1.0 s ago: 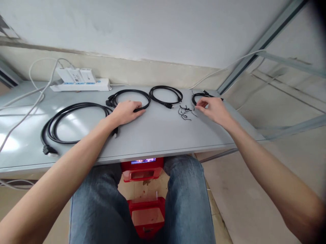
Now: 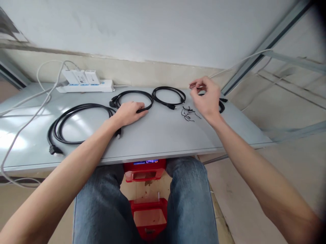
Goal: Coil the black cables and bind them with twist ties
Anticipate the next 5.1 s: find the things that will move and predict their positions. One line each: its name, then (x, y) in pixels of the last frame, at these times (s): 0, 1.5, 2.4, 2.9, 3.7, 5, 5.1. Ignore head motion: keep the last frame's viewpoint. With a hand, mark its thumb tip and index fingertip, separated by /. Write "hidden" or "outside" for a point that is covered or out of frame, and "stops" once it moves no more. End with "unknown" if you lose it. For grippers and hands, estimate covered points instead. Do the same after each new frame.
black twist tie: (194, 85) (147, 100) (144, 101) (143, 101) (142, 105) (145, 101) (147, 100)
left hand: (146, 111)/(141, 114) (144, 108)/(138, 111) (143, 103)/(140, 100) (143, 106)/(139, 108) (140, 110)/(138, 109) (141, 108)/(139, 102) (141, 107)/(140, 100)
right hand: (193, 88)/(190, 89) (139, 93)/(149, 104) (146, 105)/(145, 109) (137, 99)/(146, 105) (144, 106)/(142, 105) (142, 99)/(147, 103) (146, 98)/(149, 101)

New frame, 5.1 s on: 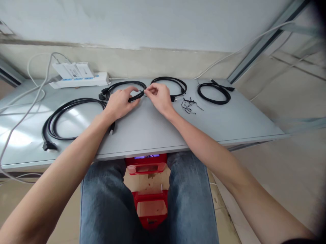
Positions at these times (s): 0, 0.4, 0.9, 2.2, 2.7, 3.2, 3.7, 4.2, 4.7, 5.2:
black twist tie: (144, 92) (144, 94) (140, 97) (140, 97) (139, 98) (137, 98) (138, 98) (138, 98) (138, 98) (139, 95)
left hand: (138, 100)/(137, 93) (137, 96)/(135, 97) (137, 96)/(135, 97) (139, 101)/(138, 102) (142, 102)/(134, 106) stops
right hand: (143, 90)/(146, 93) (145, 96)/(146, 97) (139, 99)/(143, 102) (135, 94)/(142, 96) (137, 98)/(140, 99) (133, 98)/(141, 99) (136, 98)/(141, 95) (135, 100)/(137, 96) (134, 101)/(139, 95) (137, 95)/(138, 95)

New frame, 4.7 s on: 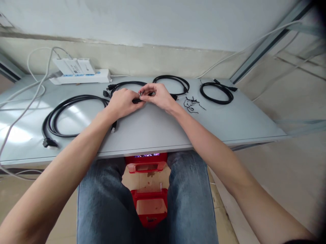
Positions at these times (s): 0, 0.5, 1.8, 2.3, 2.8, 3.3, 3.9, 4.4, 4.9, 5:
left hand: (143, 102)/(138, 106) (142, 100)/(136, 106) (139, 95)/(139, 87) (138, 96)/(138, 92) (138, 98)/(139, 94) (141, 101)/(140, 102) stops
right hand: (135, 99)/(141, 93) (139, 93)/(140, 93) (136, 93)/(146, 90) (137, 93)/(145, 92) (135, 95)/(139, 91) (137, 96)/(141, 97) (139, 93)/(146, 99) (143, 92)/(146, 98) (144, 96)/(146, 99) (144, 96)/(146, 100)

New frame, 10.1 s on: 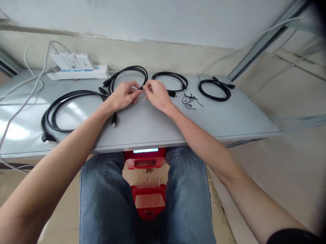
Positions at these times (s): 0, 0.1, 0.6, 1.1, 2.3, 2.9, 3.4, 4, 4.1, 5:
coiled black cable: (127, 80) (127, 78) (126, 72) (126, 79) (126, 86) (127, 86) (127, 87) (127, 85) stops
right hand: (141, 86)/(143, 92) (142, 86)/(143, 92) (142, 88)/(147, 90) (144, 90)/(140, 89) (146, 92)/(144, 96) (147, 94)/(145, 99) (146, 96)/(144, 98) (146, 92)/(141, 93) (146, 92)/(142, 94) (144, 88)/(142, 92)

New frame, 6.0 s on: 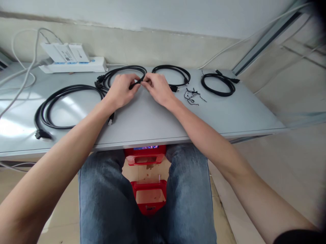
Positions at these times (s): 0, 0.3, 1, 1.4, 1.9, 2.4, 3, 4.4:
right hand: (142, 82)/(142, 86) (141, 81)/(141, 82) (136, 83)/(142, 83) (137, 80)/(143, 79) (137, 79)/(144, 78) (136, 84)/(144, 85) (132, 76)/(145, 83) (137, 78)/(147, 86)

